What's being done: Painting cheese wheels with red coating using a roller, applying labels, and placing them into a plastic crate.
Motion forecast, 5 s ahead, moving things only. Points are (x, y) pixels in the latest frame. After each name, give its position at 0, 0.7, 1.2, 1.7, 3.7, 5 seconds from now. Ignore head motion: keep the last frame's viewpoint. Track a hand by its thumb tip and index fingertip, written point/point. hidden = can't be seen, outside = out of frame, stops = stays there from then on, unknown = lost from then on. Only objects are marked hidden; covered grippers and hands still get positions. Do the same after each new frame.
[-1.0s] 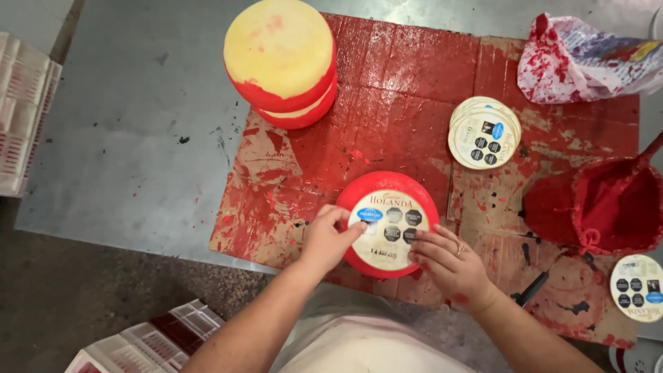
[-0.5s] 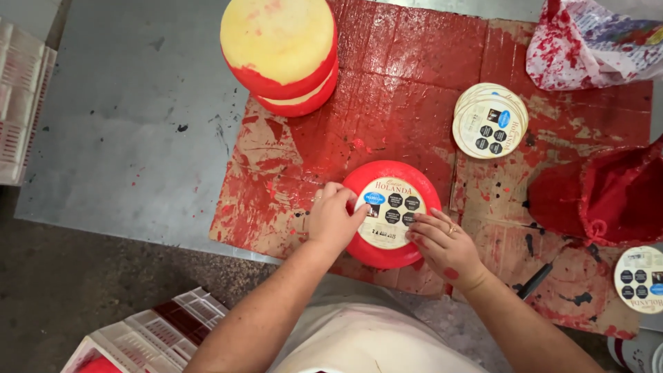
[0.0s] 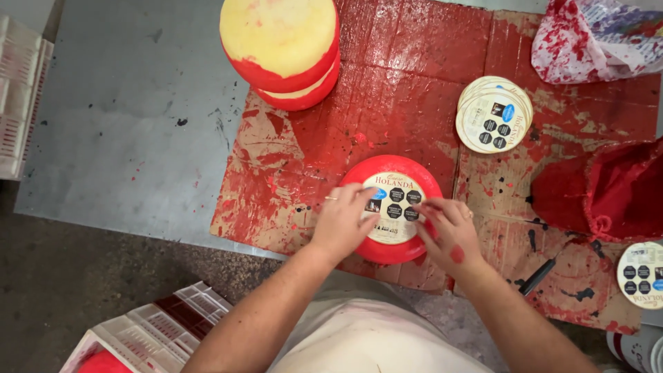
red-coated cheese wheel: (391, 209) (391, 209) (391, 209) (391, 209) (104, 244) outside
round Holanda cheese label: (393, 208) (390, 208) (392, 210) (394, 210) (116, 241) outside
left hand: (376, 217)/(373, 188) (361, 212)/(355, 181) (325, 241)/(317, 221) (318, 254)/(310, 234) (17, 266)/(61, 251) outside
right hand: (418, 223)/(417, 208) (405, 223)/(398, 211) (404, 196)/(399, 189) (379, 208)/(374, 205) (155, 185)/(157, 202) outside

